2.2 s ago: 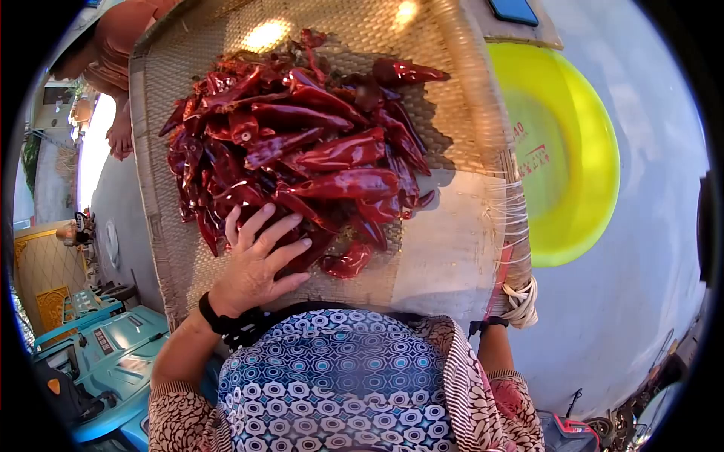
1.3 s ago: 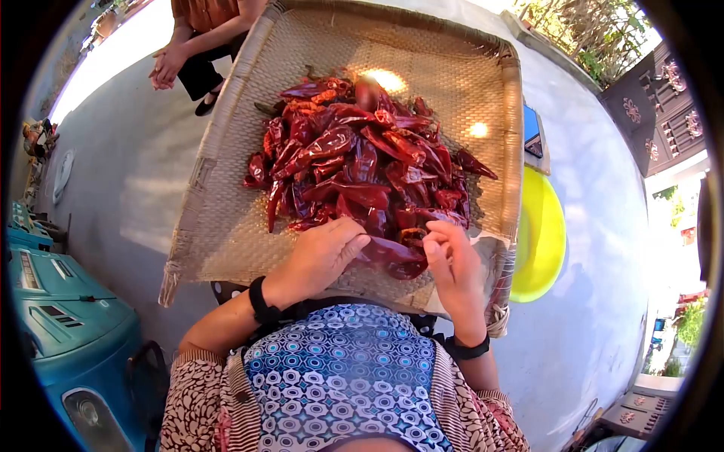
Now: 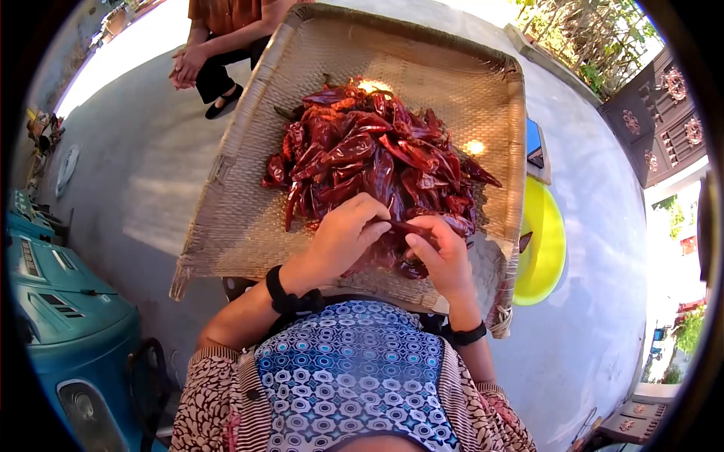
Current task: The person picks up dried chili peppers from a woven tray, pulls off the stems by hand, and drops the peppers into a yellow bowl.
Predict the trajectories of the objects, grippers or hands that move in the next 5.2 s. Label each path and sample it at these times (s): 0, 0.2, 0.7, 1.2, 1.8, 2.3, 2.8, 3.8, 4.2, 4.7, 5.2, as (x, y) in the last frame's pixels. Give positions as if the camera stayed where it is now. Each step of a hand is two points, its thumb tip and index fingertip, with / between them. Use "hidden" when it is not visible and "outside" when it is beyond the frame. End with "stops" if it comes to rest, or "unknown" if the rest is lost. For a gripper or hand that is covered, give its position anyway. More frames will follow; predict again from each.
slender dark red chili: (405, 229) (402, 235) (538, 240) hidden hidden hidden hidden hidden hidden hidden hidden
wide glossy red chili: hidden hidden (363, 218) (371, 212) (389, 223) (541, 250) hidden hidden hidden hidden hidden
broad dark red chili: hidden hidden hidden hidden (381, 180) (379, 178) (379, 217) (520, 282) hidden hidden hidden
pointed red chili: hidden hidden hidden hidden hidden hidden hidden (359, 235) (379, 241) (478, 215) (527, 232)
glossy maroon chili: hidden hidden hidden hidden hidden hidden hidden hidden hidden (354, 198) (364, 213)
left hand: (385, 229)/(387, 218) (381, 236)/(384, 215) (364, 227)/(366, 208) (366, 219)/(367, 201) (370, 218)/(376, 209) (383, 218)/(384, 197) (346, 227)/(351, 215) (361, 250)/(354, 227) (373, 244)/(373, 241) (347, 213)/(346, 187) (350, 211)/(350, 200)
right hand: (409, 238)/(410, 224) (420, 238)/(418, 228) (541, 247)/(532, 235) (397, 240)/(404, 199) (399, 246)/(396, 242) (533, 239)/(521, 226) (412, 217)/(408, 210) (473, 242)/(459, 231) (390, 256)/(386, 248) (488, 236)/(479, 227) (440, 239)/(432, 224)

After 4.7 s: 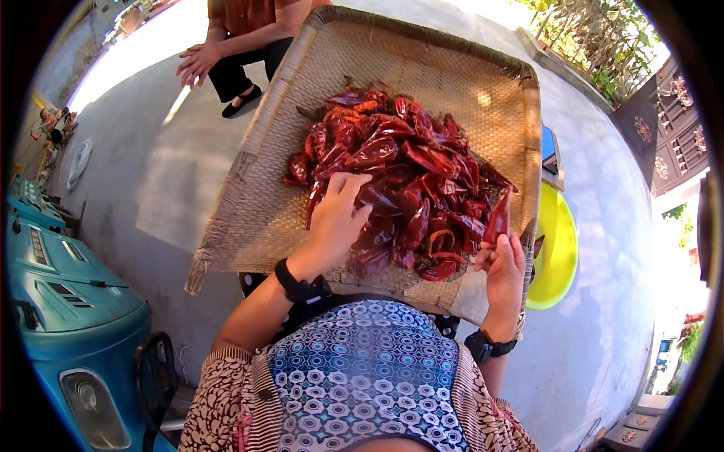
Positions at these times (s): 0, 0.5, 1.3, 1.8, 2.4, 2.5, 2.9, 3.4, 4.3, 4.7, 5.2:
pointed red chili: (498, 217) (544, 234) hidden hidden hidden hidden hidden hidden hidden hidden hidden
glossy maroon chili: (377, 198) (388, 212) (529, 224) hidden hidden hidden hidden hidden hidden hidden hidden
broad tapered red chili: hidden hidden (393, 214) (418, 222) (482, 224) (531, 231) hidden hidden hidden hidden hidden
wrinkled purplish red chili: hidden hidden (374, 261) (375, 260) (376, 260) (374, 257) (379, 253) (396, 242) hidden hidden hidden
flat maroon chili: hidden hidden hidden hidden hidden hidden hidden hidden (393, 231) (408, 257) (565, 245)
left hand: (370, 212)/(370, 187) (374, 211)/(374, 200) (391, 219)/(390, 213) (406, 243)/(404, 230) (374, 254)/(369, 240) (368, 270)/(361, 250) (360, 256)/(358, 248) (372, 244)/(375, 235) (376, 238)/(381, 222) (393, 258)/(401, 246) (381, 263)/(388, 248)
right hand: (506, 238)/(496, 230) (460, 240)/(452, 225) (530, 247)/(519, 238) (473, 237)/(475, 223) (505, 240)/(496, 237) (540, 250)/(531, 243) (509, 247)/(500, 235) (409, 248)/(404, 243) (436, 245)/(433, 229) (422, 254)/(419, 252) (550, 258)/(541, 247)

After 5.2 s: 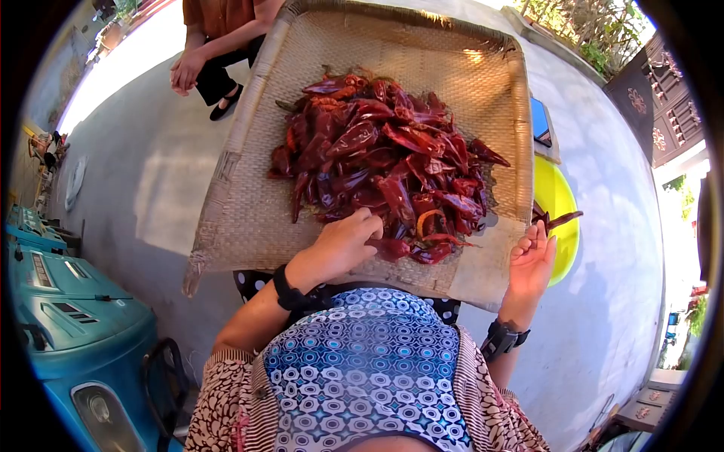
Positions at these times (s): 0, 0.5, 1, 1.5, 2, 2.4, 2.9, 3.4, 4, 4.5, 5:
short tapered red chili: (389, 247) (409, 246) (559, 214) hidden hidden hidden hidden hidden hidden hidden hidden
large flat red chili: (396, 198) (396, 198) (398, 203) (396, 208) (439, 198) (573, 219) hidden hidden hidden hidden hidden
conical dark red chili: (488, 153) (488, 153) (488, 153) (488, 153) (488, 153) (488, 153) (483, 156) (487, 159) (401, 212) (529, 202) hidden
left hand: (371, 251)/(377, 234) (390, 248)/(393, 237) (388, 215)/(402, 199) (393, 209)/(395, 192) (397, 215)/(404, 211) (392, 210)/(398, 207) (379, 202)/(394, 202) (372, 205)/(392, 206) (390, 191)/(390, 206) (392, 214)/(397, 207) (397, 230)/(400, 222)
right hand: (549, 234)/(539, 222) (424, 246)/(420, 242) (563, 232)/(558, 225) (422, 230)/(422, 218) (456, 222)/(450, 225) (536, 196)/(531, 191) (494, 174)/(496, 158) (494, 173)/(502, 170) (420, 231)/(423, 222) (530, 221)/(519, 219) (470, 225)/(483, 205)

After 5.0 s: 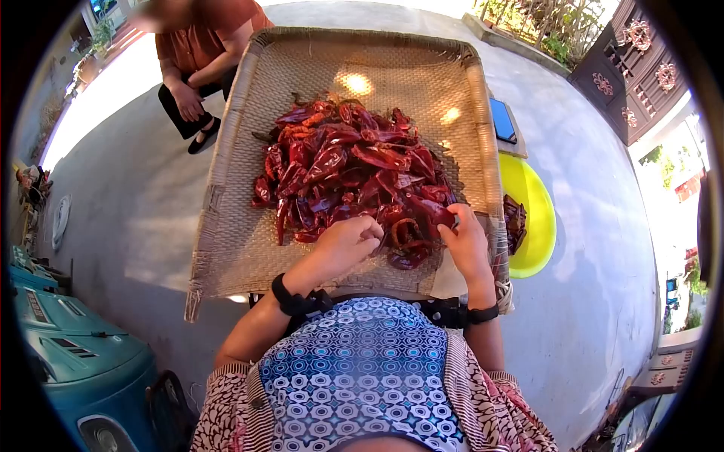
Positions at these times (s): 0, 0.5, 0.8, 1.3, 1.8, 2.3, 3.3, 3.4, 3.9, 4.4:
long glossy red chili: (432, 212) (388, 238) (474, 185) hidden hidden hidden hidden hidden hidden hidden
crumpled red chili: (407, 258) (407, 258) (407, 258) (405, 259) (404, 264) (506, 203) hidden hidden hidden hidden
curved orange chili: (400, 224) (400, 224) (400, 224) (400, 224) (400, 224) (398, 228) (516, 210) hidden hidden hidden
narrow maroon chili: hidden hidden hidden hidden hidden hidden (397, 219) (400, 224) (398, 235) (511, 203)
left hand: (374, 240)/(376, 233) (350, 224)/(353, 214) (327, 275)/(333, 256) (350, 258)/(352, 243) (387, 271)/(389, 256) (387, 245)/(391, 236) (391, 226)/(390, 207) (391, 230)/(390, 212) (382, 241)/(386, 221) (379, 240)/(385, 225)
right hand: (443, 228)/(453, 208) (405, 244)/(406, 227) (484, 208)/(481, 201) (422, 256)/(428, 246) (417, 264)/(421, 252) (504, 220)/(496, 218) (493, 222)/(485, 217) (464, 229)/(458, 224) (411, 250)/(415, 235) (505, 210)/(496, 208)

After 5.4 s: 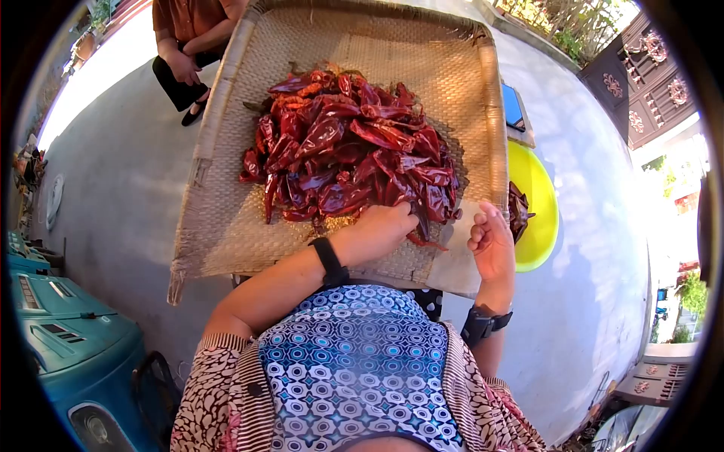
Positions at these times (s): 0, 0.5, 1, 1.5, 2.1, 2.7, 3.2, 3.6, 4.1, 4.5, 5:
thin curved bright red chili: (423, 241) (395, 230) (489, 194) (525, 170) hidden hidden hidden hidden hidden hidden hidden
short wide red chili: hidden hidden hidden hidden (458, 185) (372, 209) (516, 185) hidden hidden hidden hidden
smooth tapered maroon chili: hidden hidden hidden hidden hidden hidden (405, 214) (387, 212) (383, 217) (515, 173) hidden
left hand: (403, 234)/(406, 228) (387, 230)/(388, 221) (364, 226)/(367, 193) (359, 211)/(362, 189) (369, 206)/(369, 193) (380, 211)/(387, 204) (376, 220)/(383, 210) (376, 220)/(380, 196) (371, 206)/(371, 198) (370, 194)/(376, 178) (373, 202)/(382, 183)
right hand: (492, 210)/(482, 205) (396, 240)/(405, 233) (484, 195)/(482, 200) (521, 177)/(528, 175) (453, 202)/(454, 186) (392, 231)/(399, 219) (473, 202)/(473, 208) (392, 237)/(406, 223) (397, 234)/(402, 217) (514, 193)/(499, 187) (416, 201)/(420, 178)

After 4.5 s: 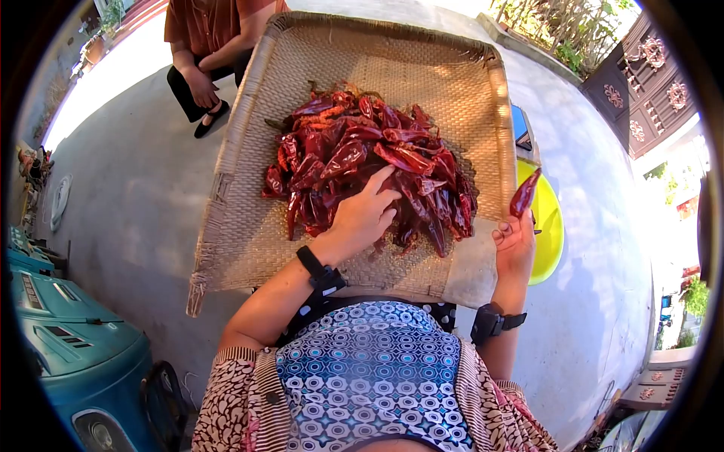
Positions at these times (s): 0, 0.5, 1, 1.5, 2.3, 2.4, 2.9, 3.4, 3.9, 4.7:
wrinkled maroon chili: hidden (415, 207) (412, 223) (541, 207) hidden hidden hidden hidden hidden hidden
plump glossy red chili: (345, 159) (345, 159) (345, 159) (344, 158) (450, 205) (500, 198) hidden hidden hidden hidden
wrinkled dark red chili: hidden hidden hidden (290, 152) (290, 152) (288, 153) (395, 227) (504, 198) hidden hidden
stubby wrinkled red chili: hidden (274, 182) (274, 182) (274, 182) (274, 182) (274, 182) (274, 182) (279, 178) (311, 174) (510, 198)
long skinny red chili: hidden (292, 217) (292, 217) (292, 217) (292, 217) (292, 217) (292, 217) (292, 217) (292, 217) (280, 197)
left hand: (392, 213)/(398, 198) (395, 221)/(403, 203) (398, 222)/(399, 216) (341, 181)/(335, 157) (339, 191)/(328, 170) (315, 181)/(299, 161) (384, 233)/(382, 219) (292, 184)/(277, 169) (298, 184)/(298, 178) (301, 213)/(284, 200)
right hand: (524, 212)/(510, 206) (434, 220)/(438, 199) (429, 231)/(428, 224) (519, 212)/(510, 204) (470, 221)/(461, 219) (511, 217)/(500, 211) (416, 235)/(415, 219) (515, 214)/(507, 206) (445, 217)/(436, 209) (517, 214)/(504, 201)

